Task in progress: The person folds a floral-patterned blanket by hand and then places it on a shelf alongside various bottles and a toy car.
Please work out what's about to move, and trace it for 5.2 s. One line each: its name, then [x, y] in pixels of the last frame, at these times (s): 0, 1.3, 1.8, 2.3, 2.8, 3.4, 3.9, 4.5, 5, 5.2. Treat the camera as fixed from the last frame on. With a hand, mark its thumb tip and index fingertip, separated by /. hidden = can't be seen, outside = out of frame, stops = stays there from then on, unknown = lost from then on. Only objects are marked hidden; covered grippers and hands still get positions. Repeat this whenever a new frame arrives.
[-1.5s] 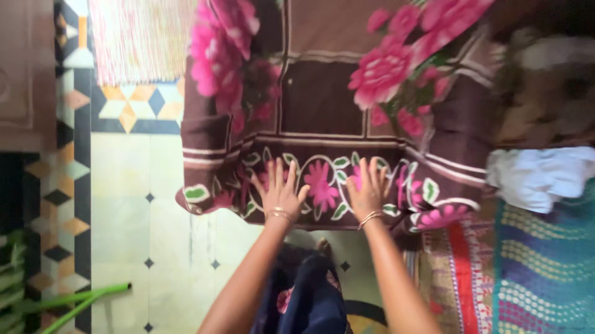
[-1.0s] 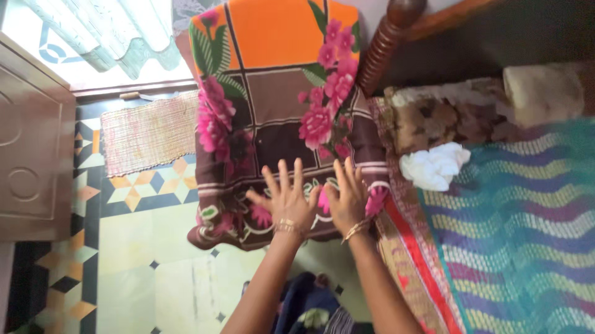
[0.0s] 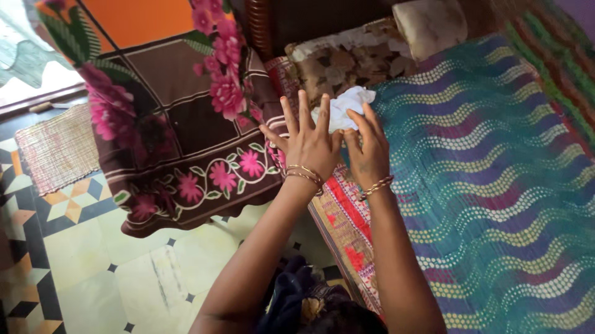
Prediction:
small white cloth: [346, 106] [347, 108] [343, 89] [295, 83] [230, 119] outside outside outside outside outside
left hand: [338, 132]/[323, 97] [350, 142]/[341, 127] [337, 132]/[322, 108] [287, 81]/[285, 74] [209, 132]/[206, 101] [13, 314]/outside outside outside outside outside
right hand: [347, 129]/[351, 112] [346, 124]/[347, 120] [361, 113]/[358, 111] [320, 97]/[321, 74] [261, 93]/[245, 83] [9, 290]/outside outside outside outside outside

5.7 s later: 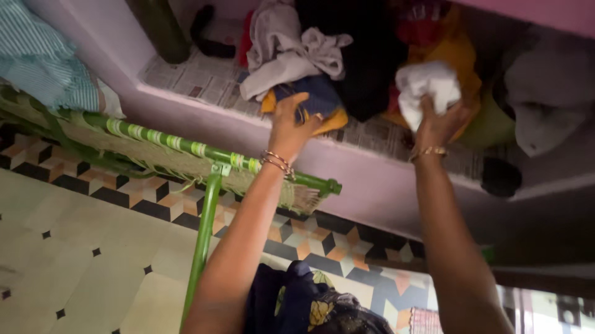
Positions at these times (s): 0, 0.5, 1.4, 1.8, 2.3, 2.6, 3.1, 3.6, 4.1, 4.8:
small white cloth: [428, 90] [426, 57] [449, 62] [461, 64] [461, 64] [461, 64] [461, 64] [461, 64] hidden hidden
light grey garment: [286, 54] [289, 54] [312, 71] [315, 67] [321, 94] [336, 74] [347, 46] [411, 94] hidden hidden
navy and yellow garment: [311, 102] [311, 102] [311, 102] [355, 119] [360, 113] [363, 111] [383, 101] [432, 140] hidden hidden
mustard yellow garment: [457, 65] [465, 115] [471, 108] [456, 105] [456, 105] [456, 105] [456, 105] [456, 105] hidden hidden
left hand: [317, 117]/[304, 95] [297, 80]/[270, 54] [362, 91]/[348, 63] [285, 42]/[275, 40] [328, 63]/[315, 58] [315, 67]/[301, 59] [362, 91]/[343, 63] outside unknown
right hand: [418, 105]/[446, 96] [415, 82]/[449, 64] [403, 95]/[459, 64] [352, 120]/[388, 87] [369, 105]/[396, 79] [372, 111]/[399, 78] [386, 128]/[417, 107] outside outside unknown

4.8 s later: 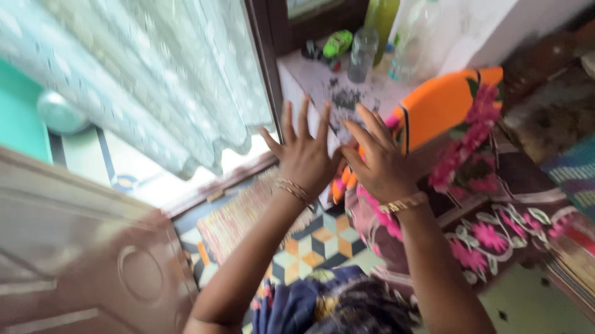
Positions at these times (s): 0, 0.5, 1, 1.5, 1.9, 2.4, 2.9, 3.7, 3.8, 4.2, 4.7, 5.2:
clear grey sports bottle: [363, 56] [363, 56] [363, 56] [366, 65] [371, 51] [397, 59] [402, 61] [385, 64] [377, 73] [379, 67] [377, 68] [364, 60]
black bottle lid with grey flip top: [311, 50] [311, 50] [311, 50] [301, 50] [376, 24] [408, 42] [411, 41] [392, 44] [384, 39] [388, 42] [386, 30] [367, 28]
left hand: [346, 149]/[328, 104] [354, 94]/[342, 65] [332, 66]/[333, 56] [313, 66]/[316, 59] [373, 47]/[373, 30] [388, 65]/[419, 50] [402, 61]/[425, 48] [375, 72]/[406, 58] [366, 69]/[397, 62] [372, 57]/[398, 57] [371, 59]/[406, 40] [371, 47]/[386, 33]
right hand: [343, 150]/[346, 118] [362, 96]/[366, 71] [352, 86]/[388, 67] [352, 86]/[381, 76] [355, 74]/[379, 55] [380, 84]/[410, 60] [387, 86]/[406, 74] [375, 87]/[390, 71] [376, 96]/[385, 79] [372, 89]/[389, 74] [369, 87]/[386, 71] [357, 84]/[370, 70]

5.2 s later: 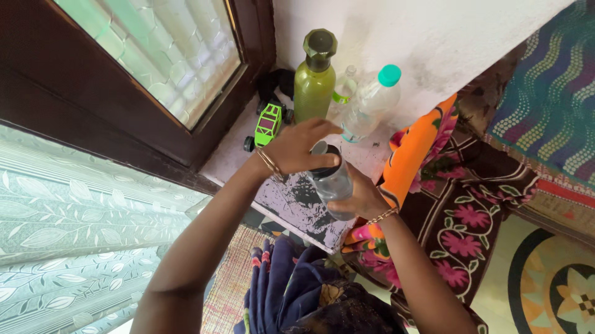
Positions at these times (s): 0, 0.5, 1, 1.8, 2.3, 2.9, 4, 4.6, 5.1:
clear grey sports bottle: [333, 187] [327, 182] [298, 167] [320, 174] [354, 193] [316, 257] outside outside outside
black bottle lid with grey flip top: [324, 160] [327, 153] [295, 136] [324, 134] [369, 166] [316, 240] outside outside outside
clear plastic bottle with teal cap: [371, 106] [371, 106] [366, 107] [379, 136] [385, 175] [342, 146] [386, 240] hidden hidden
left hand: [334, 167]/[341, 137] [340, 180]/[331, 131] [314, 144]/[290, 116] [340, 147]/[327, 115] [366, 162]/[352, 128] [332, 209]/[310, 182] outside/[574, 326] outside outside
right hand: [331, 205]/[329, 164] [324, 199]/[330, 151] [349, 117]/[392, 94] [351, 159]/[377, 133] [354, 179]/[385, 161] [333, 163]/[357, 138] outside outside outside

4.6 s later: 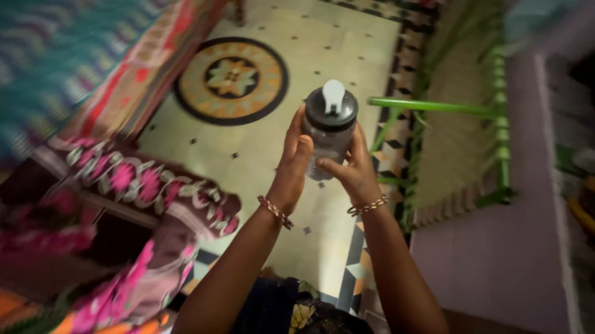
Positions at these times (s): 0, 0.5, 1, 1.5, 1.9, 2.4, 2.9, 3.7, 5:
clear grey sports bottle: [328, 144] [459, 103] [563, 108] [581, 94] [584, 75] [584, 78] [584, 73] outside outside
black bottle lid with grey flip top: [332, 105] [480, 76] [584, 95] outside outside outside outside outside outside
left hand: [304, 135]/[301, 107] [451, 85]/[453, 70] [567, 104]/[560, 79] [573, 99]/[565, 84] [580, 78]/[575, 68] [582, 78]/[581, 72] [573, 77]/[576, 66] [576, 64]/[561, 44] [238, 95]/[216, 75]
right hand: [317, 164]/[340, 116] [435, 120]/[474, 98] [524, 118]/[564, 109] [553, 103]/[584, 107] [563, 80]/[587, 85] [574, 80]/outside [569, 77]/outside [572, 69]/outside [242, 100]/[229, 72]

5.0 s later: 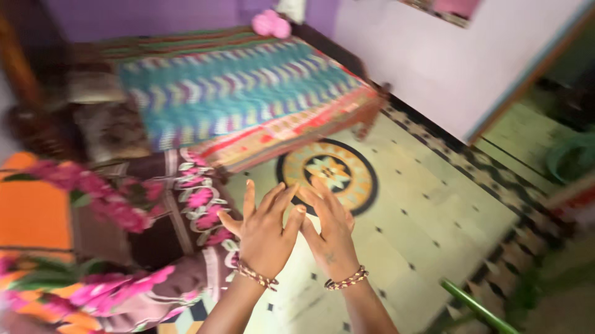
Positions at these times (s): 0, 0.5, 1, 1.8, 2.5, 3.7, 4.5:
left hand: [298, 213]/[293, 188] [87, 230]/[71, 210] outside outside [12, 215]/outside outside outside
right hand: [299, 219]/[304, 192] [83, 235]/[79, 206] outside outside outside/[34, 176] outside outside

